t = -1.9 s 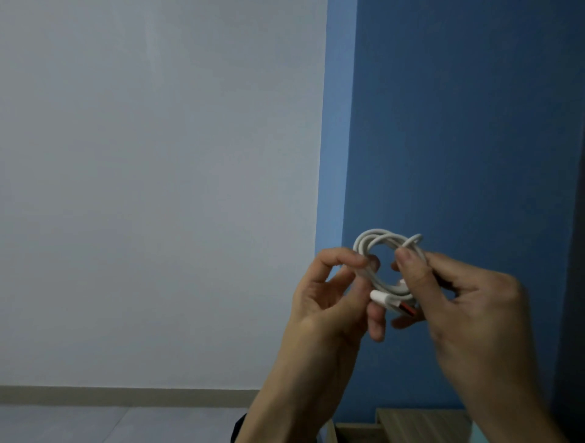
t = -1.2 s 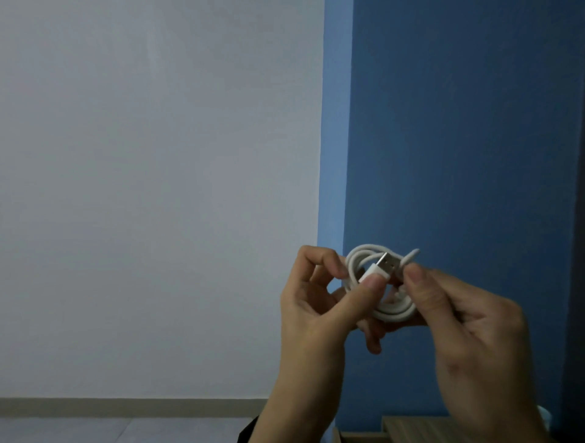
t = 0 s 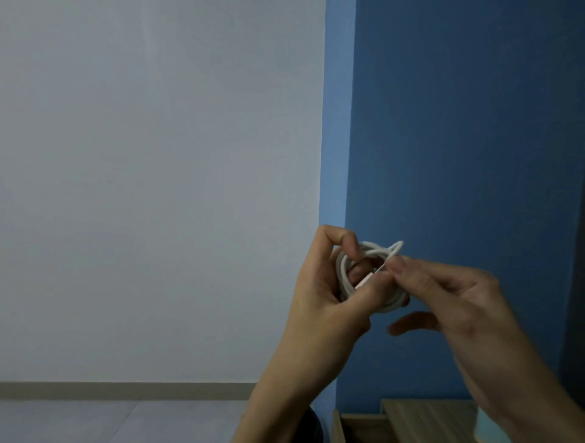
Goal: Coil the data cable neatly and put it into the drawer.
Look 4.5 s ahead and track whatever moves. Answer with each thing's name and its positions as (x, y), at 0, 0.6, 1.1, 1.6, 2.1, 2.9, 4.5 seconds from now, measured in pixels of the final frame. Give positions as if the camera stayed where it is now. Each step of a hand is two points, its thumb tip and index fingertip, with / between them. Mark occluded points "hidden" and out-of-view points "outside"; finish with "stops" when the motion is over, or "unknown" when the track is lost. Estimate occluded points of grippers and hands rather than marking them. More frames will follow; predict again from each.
white data cable: (372, 276) (370, 305) (378, 305) (383, 304) (381, 318) outside outside
left hand: (388, 272)/(365, 264) (370, 305)/(370, 284) (372, 295)/(363, 322) (373, 293)/(379, 316) (359, 301)/(380, 295) outside outside
right hand: (391, 274)/(363, 271) (394, 289)/(364, 288) (384, 294)/(376, 314) (414, 303)/(376, 294) (409, 305)/(383, 304) outside outside

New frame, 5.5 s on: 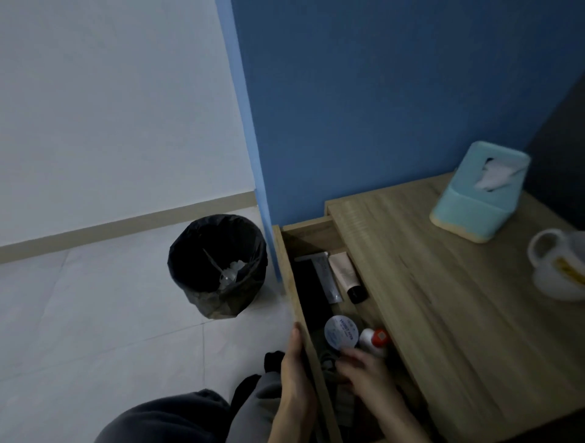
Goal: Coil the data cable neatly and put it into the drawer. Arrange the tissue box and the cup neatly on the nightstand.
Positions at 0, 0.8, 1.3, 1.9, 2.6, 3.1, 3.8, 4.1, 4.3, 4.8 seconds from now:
white mug with yellow label: (563, 266) (563, 266) (563, 266) (563, 266) (564, 262) (556, 247) (566, 239) (565, 247) (564, 255) (566, 249)
right hand: (336, 364)/(333, 354) (466, 321)/(473, 322) (468, 320)/(476, 318) (491, 326)/(514, 309) (549, 260)/outside (551, 242)/outside (561, 234)/outside (560, 241)/outside (560, 249)/outside (562, 240)/outside

